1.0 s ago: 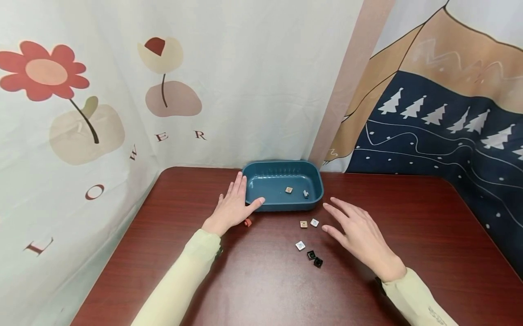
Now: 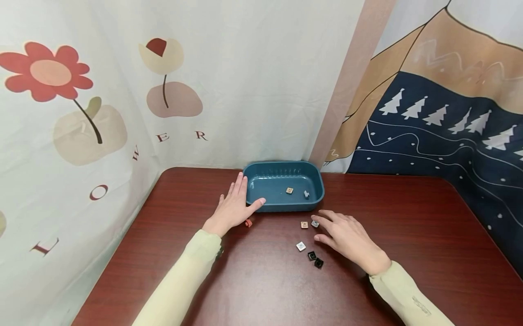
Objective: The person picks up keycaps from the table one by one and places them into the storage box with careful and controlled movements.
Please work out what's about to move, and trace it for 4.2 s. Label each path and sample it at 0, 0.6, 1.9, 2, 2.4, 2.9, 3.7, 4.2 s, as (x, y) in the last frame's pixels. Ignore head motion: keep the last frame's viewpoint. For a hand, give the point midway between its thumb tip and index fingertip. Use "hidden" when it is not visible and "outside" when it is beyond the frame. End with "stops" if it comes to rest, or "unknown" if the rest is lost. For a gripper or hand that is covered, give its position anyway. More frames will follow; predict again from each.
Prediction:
white keycap: (315, 224) (315, 224) (320, 231) (320, 231) (322, 221) (319, 206) (304, 192) (299, 190)
right hand: (307, 228) (304, 227) (315, 233) (315, 233) (314, 224) (310, 208) (294, 194) (290, 192)

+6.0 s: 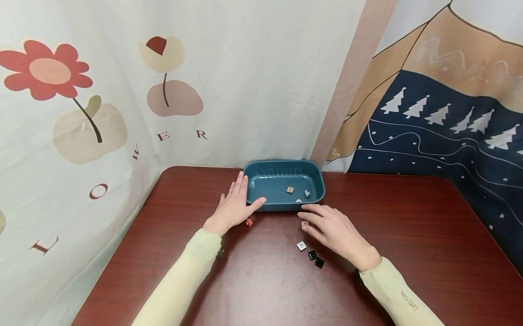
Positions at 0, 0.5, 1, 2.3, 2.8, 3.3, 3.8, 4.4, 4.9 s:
tan keycap: (305, 223) hidden hidden (308, 229) (311, 222) (314, 214) (314, 206) (309, 196) (305, 189)
right hand: (293, 222) (291, 232) (294, 231) (303, 232) (304, 226) (305, 217) (306, 210) (301, 199) (295, 192)

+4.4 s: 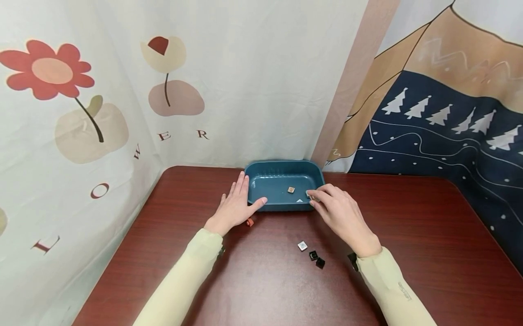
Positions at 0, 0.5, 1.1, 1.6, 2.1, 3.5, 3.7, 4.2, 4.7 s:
tan keycap: (311, 197) (306, 189) (299, 188) (295, 196) (286, 201) stops
right hand: (303, 199) (296, 192) (290, 190) (288, 187) (300, 179) (309, 192) unknown

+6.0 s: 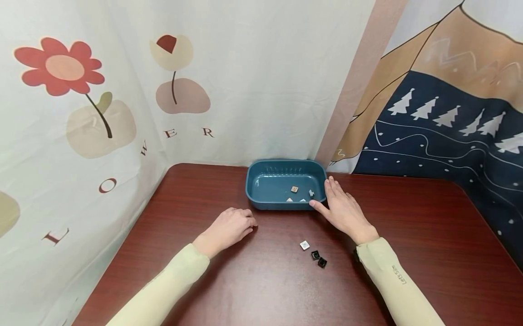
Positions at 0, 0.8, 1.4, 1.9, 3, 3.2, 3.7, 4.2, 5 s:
red keycap: (254, 226) hidden hidden hidden hidden hidden hidden (272, 192) (272, 192)
left hand: (246, 228) (248, 226) (266, 201) (274, 190) (271, 190) (274, 185) (284, 191) (286, 212) (302, 250)

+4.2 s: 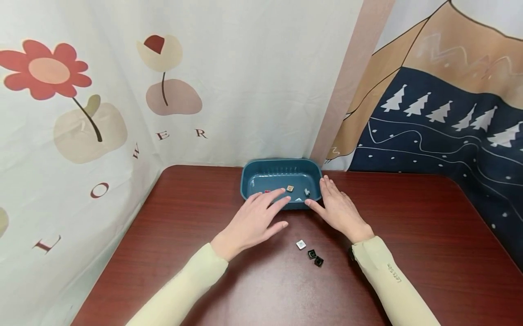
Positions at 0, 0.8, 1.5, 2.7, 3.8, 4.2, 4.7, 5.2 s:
white keycap: (301, 244) (301, 244) hidden hidden hidden hidden (284, 192) (281, 190)
left hand: (282, 212) (298, 250) (302, 254) (294, 250) (285, 222) (285, 208) (282, 197) (280, 193)

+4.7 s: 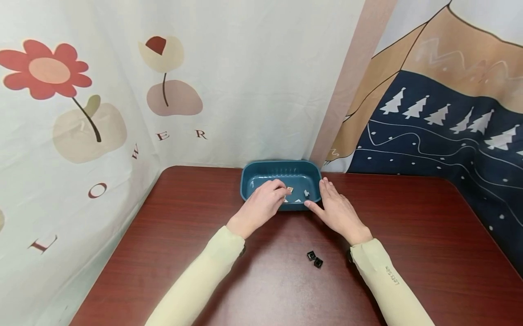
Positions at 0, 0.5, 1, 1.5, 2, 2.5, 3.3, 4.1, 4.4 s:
left hand: (281, 198) (280, 194) (276, 193) (276, 190) (260, 180) (248, 186) unknown

